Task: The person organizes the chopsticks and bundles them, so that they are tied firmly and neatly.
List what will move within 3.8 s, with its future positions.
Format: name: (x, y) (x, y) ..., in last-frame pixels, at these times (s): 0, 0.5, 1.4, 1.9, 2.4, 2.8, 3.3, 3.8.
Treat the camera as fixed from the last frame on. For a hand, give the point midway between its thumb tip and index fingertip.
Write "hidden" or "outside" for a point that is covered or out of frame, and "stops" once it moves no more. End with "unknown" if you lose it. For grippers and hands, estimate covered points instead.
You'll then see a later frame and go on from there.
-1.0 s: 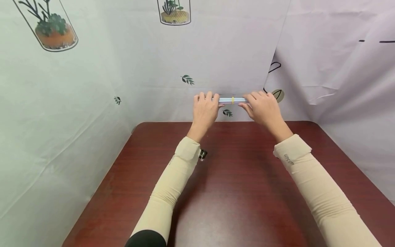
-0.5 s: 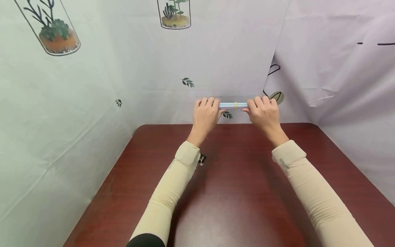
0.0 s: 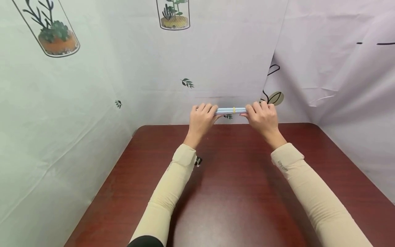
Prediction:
bundle of pastel chopsticks with yellow band: (232, 110) (232, 120) (233, 125) (233, 120) (230, 120) (228, 121) (229, 126) (227, 130)
left hand: (217, 111) (216, 122) (216, 124) (214, 121) (210, 121) (207, 121) (207, 126) (206, 131)
right hand: (245, 110) (245, 120) (245, 125) (248, 118) (247, 118) (246, 118) (247, 126) (246, 129)

